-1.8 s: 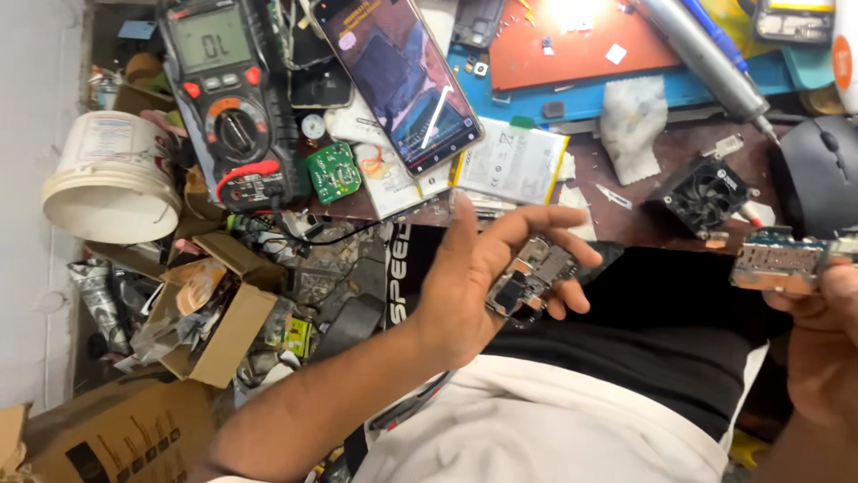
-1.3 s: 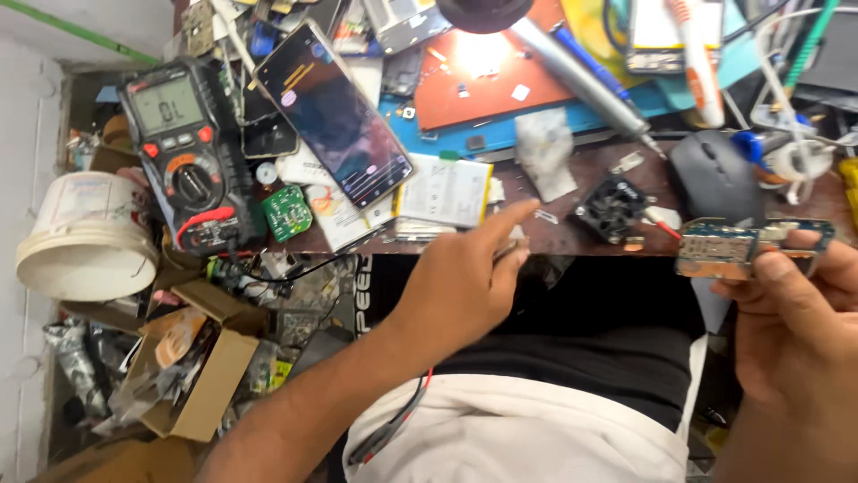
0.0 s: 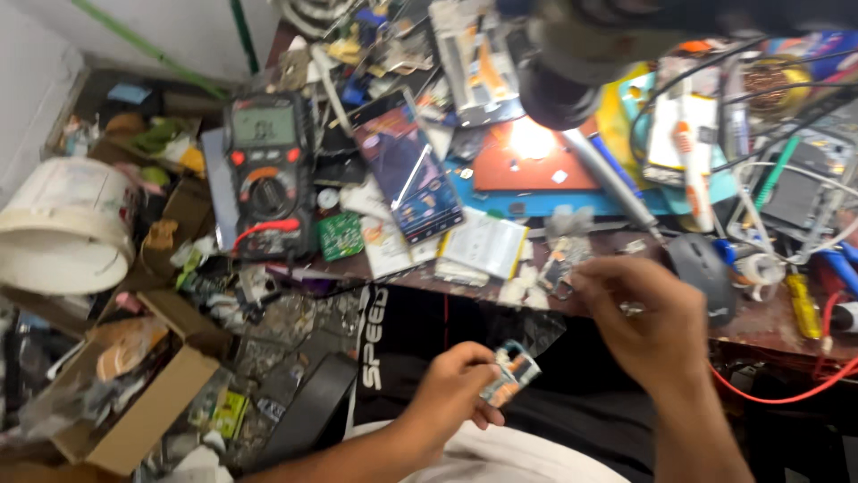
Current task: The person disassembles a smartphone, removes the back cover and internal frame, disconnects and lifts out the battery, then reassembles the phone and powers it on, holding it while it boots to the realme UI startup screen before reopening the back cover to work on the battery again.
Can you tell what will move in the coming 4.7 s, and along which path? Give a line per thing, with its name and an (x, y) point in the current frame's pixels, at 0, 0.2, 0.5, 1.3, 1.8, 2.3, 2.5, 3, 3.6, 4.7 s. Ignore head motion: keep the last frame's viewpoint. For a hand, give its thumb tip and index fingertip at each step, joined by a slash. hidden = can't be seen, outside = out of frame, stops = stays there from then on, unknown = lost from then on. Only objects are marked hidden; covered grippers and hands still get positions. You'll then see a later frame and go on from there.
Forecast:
blue motherboard with copper foil: (509, 374) (531, 412) (517, 403) (498, 394) (494, 389) (478, 381) (468, 374) (478, 367) (510, 384) (504, 413)
white and orange toothbrush: (689, 158) (689, 158) (689, 158) (684, 163) (754, 135) (675, 129) (676, 137) stops
left hand: (495, 371)/(501, 373) (513, 402)/(515, 398) (499, 397)/(498, 388) (487, 387)/(486, 383) (482, 379)/(478, 379) (466, 370)/(464, 371) (456, 363)/(459, 366) (466, 363)/(468, 362) (494, 381)/(496, 377) (499, 416)/(498, 406)
right hand: (576, 280)/(581, 271) (487, 316)/(497, 305) (470, 293)/(470, 276) (679, 204)/(701, 189) (750, 176)/(764, 170) (660, 169)/(688, 154) (594, 241)/(600, 231) (839, 248)/(846, 251) (841, 243)/(846, 240) (451, 172)/(489, 109)

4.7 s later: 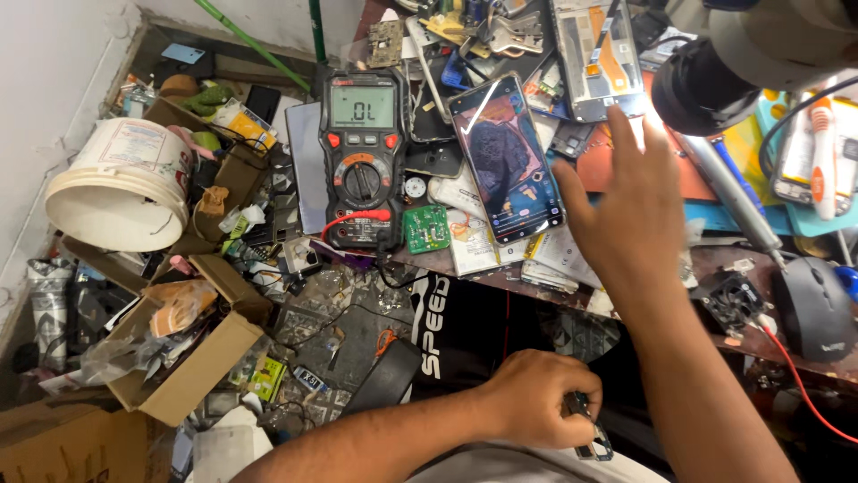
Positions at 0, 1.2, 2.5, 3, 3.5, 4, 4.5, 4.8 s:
blue motherboard with copper foil: (587, 427) (589, 389) hidden hidden (525, 196) (782, 294) (710, 359) (702, 350)
open phone frame with orange flex cable: (597, 56) (679, 419) (635, 414) (637, 421) (680, 474) (638, 398) (629, 387) (631, 389)
left hand: (583, 430)/(580, 418) (587, 383)/(606, 364) (588, 388)/(584, 399) (610, 390)/(602, 404) (608, 427)/(633, 452) (609, 401)/(609, 388) (595, 392)/(607, 378) (594, 392)/(607, 377)
right hand: (559, 170)/(618, 105) (701, 480)/outside (651, 230)/(638, 205) (658, 401)/(642, 369) (551, 164)/(522, 156) (826, 303)/(824, 278) (750, 382)/(778, 357) (739, 364)/(759, 345)

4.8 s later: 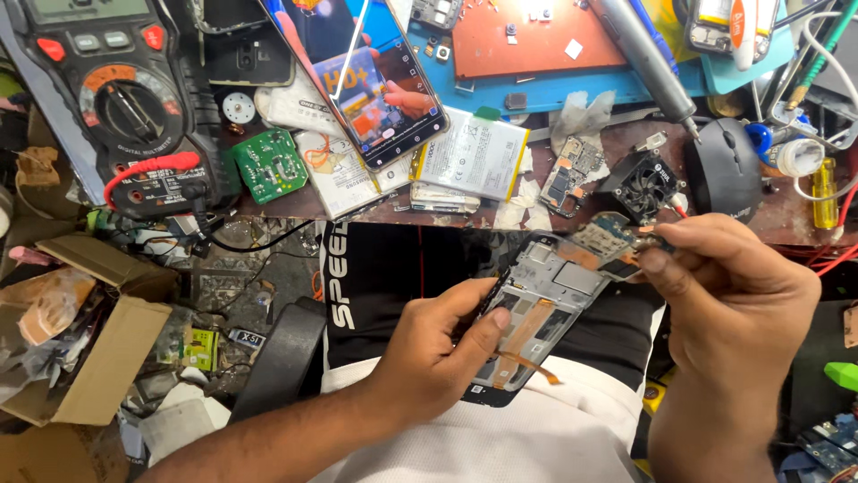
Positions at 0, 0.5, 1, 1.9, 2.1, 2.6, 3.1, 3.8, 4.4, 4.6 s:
blue motherboard with copper foil: (610, 247) (567, 268) (549, 284) (526, 294) (525, 293) (630, 307) (615, 275) (533, 311) (524, 310) (522, 303)
open phone frame with orange flex cable: (534, 319) (533, 319) (524, 326) (509, 337) (508, 339) (504, 333) (508, 331) (504, 335) stops
left hand: (504, 317)/(518, 294) (505, 314)/(517, 295) (494, 319)/(509, 299) (486, 300)/(500, 299) (486, 300)/(502, 296) (514, 317)/(500, 305) (516, 327)/(502, 293) (522, 336)/(508, 301) (519, 334)/(512, 311) (515, 326)/(508, 310)
right hand: (647, 254)/(666, 230) (617, 284)/(634, 258) (587, 294)/(608, 264) (577, 305)/(578, 272) (569, 309)/(575, 279) (665, 293)/(673, 296) (654, 287)/(679, 243) (596, 322)/(521, 286) (554, 314)/(524, 275) (537, 302)/(547, 244)

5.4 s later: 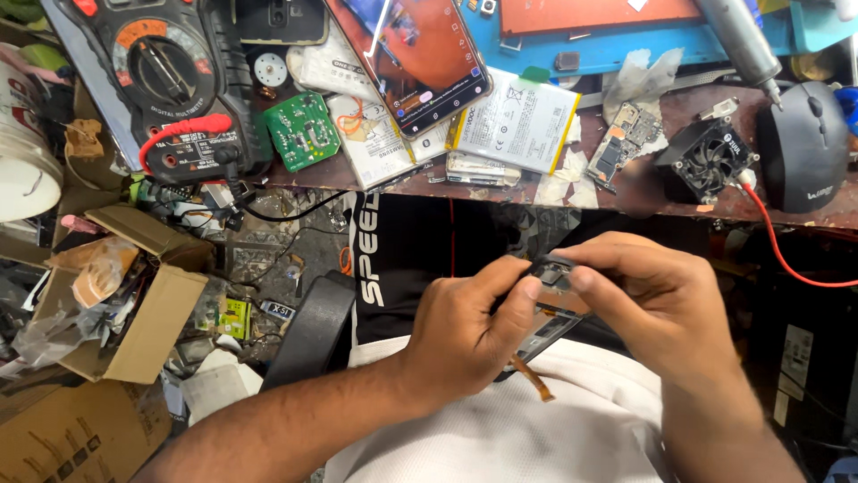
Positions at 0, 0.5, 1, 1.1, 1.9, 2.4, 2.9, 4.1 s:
left hand: (530, 285)/(537, 289) (526, 272)/(532, 280) (560, 318)/(552, 267) (553, 319)/(549, 266) (542, 314)/(539, 269) (546, 317)/(540, 271) (543, 312)/(535, 265) (541, 314)/(535, 272)
right hand: (578, 276)/(562, 258) (597, 261)/(611, 219) (553, 295)/(571, 279) (542, 290)/(566, 267) (554, 304)/(586, 264) (583, 282)/(598, 266) (613, 265)/(625, 267) (583, 269)/(605, 260)

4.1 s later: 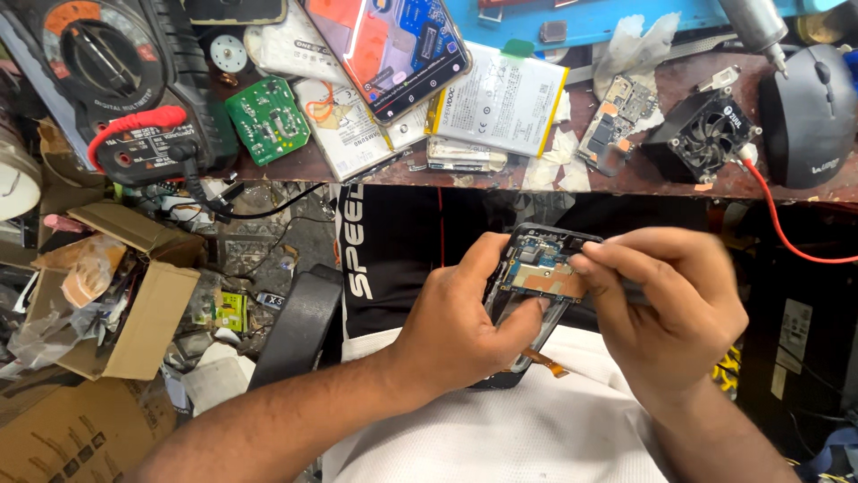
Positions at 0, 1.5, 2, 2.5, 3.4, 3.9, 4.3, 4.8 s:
left hand: (536, 303)/(528, 259) (528, 297)/(525, 259) (528, 292)/(520, 259) (511, 270)/(522, 266) (518, 273)/(522, 254) (525, 287)/(520, 269) (530, 291)/(527, 264) (535, 300)/(514, 270)
right hand: (578, 255)/(601, 246) (550, 301)/(547, 263) (552, 287)/(533, 255) (582, 278)/(604, 208) (556, 297)/(580, 218) (557, 293)/(592, 216) (555, 295)/(587, 223) (571, 308)/(583, 231)

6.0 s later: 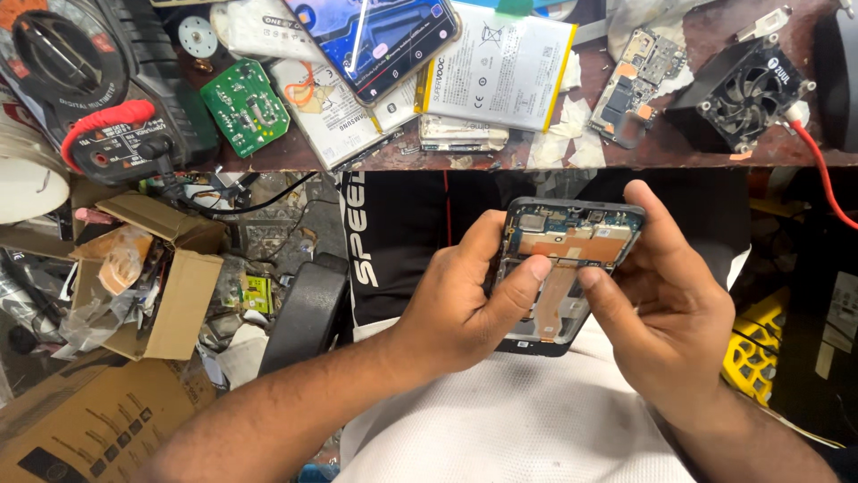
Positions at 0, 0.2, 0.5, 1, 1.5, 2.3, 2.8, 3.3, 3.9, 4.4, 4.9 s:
blue motherboard with copper foil: (570, 236) (565, 239) (567, 239) (569, 243) (526, 207) (410, 101) (448, 101) (509, 129) (506, 145) (544, 187) (561, 205)
open phone frame with orange flex cable: (556, 276) (554, 277) (554, 277) (555, 278) (518, 266) (449, 160) (472, 160) (523, 171) (521, 181) (543, 217) (555, 224)
white battery with yellow edges: (497, 70) (497, 70) (497, 70) (497, 70) (497, 70) (543, 93) (559, 223) (545, 213) (536, 214) (544, 246) (548, 252)
left hand: (540, 265)/(538, 245) (533, 266)/(532, 246) (537, 266)/(534, 242) (541, 270)/(534, 256) (514, 236)/(515, 214) (411, 142)/(414, 103) (428, 161)/(443, 120) (493, 217)/(500, 164) (502, 222)/(500, 170) (517, 252)/(522, 213) (526, 264)/(535, 205)
right hand: (590, 277)/(634, 189) (588, 280)/(634, 191) (589, 282)/(634, 196) (589, 282)/(630, 201) (648, 222)/(626, 143) (569, 61)/outside (609, 229)/(625, 185) (584, 223)/(596, 184) (571, 228)/(595, 197) (599, 214)/(583, 168) (596, 210)/(584, 199)

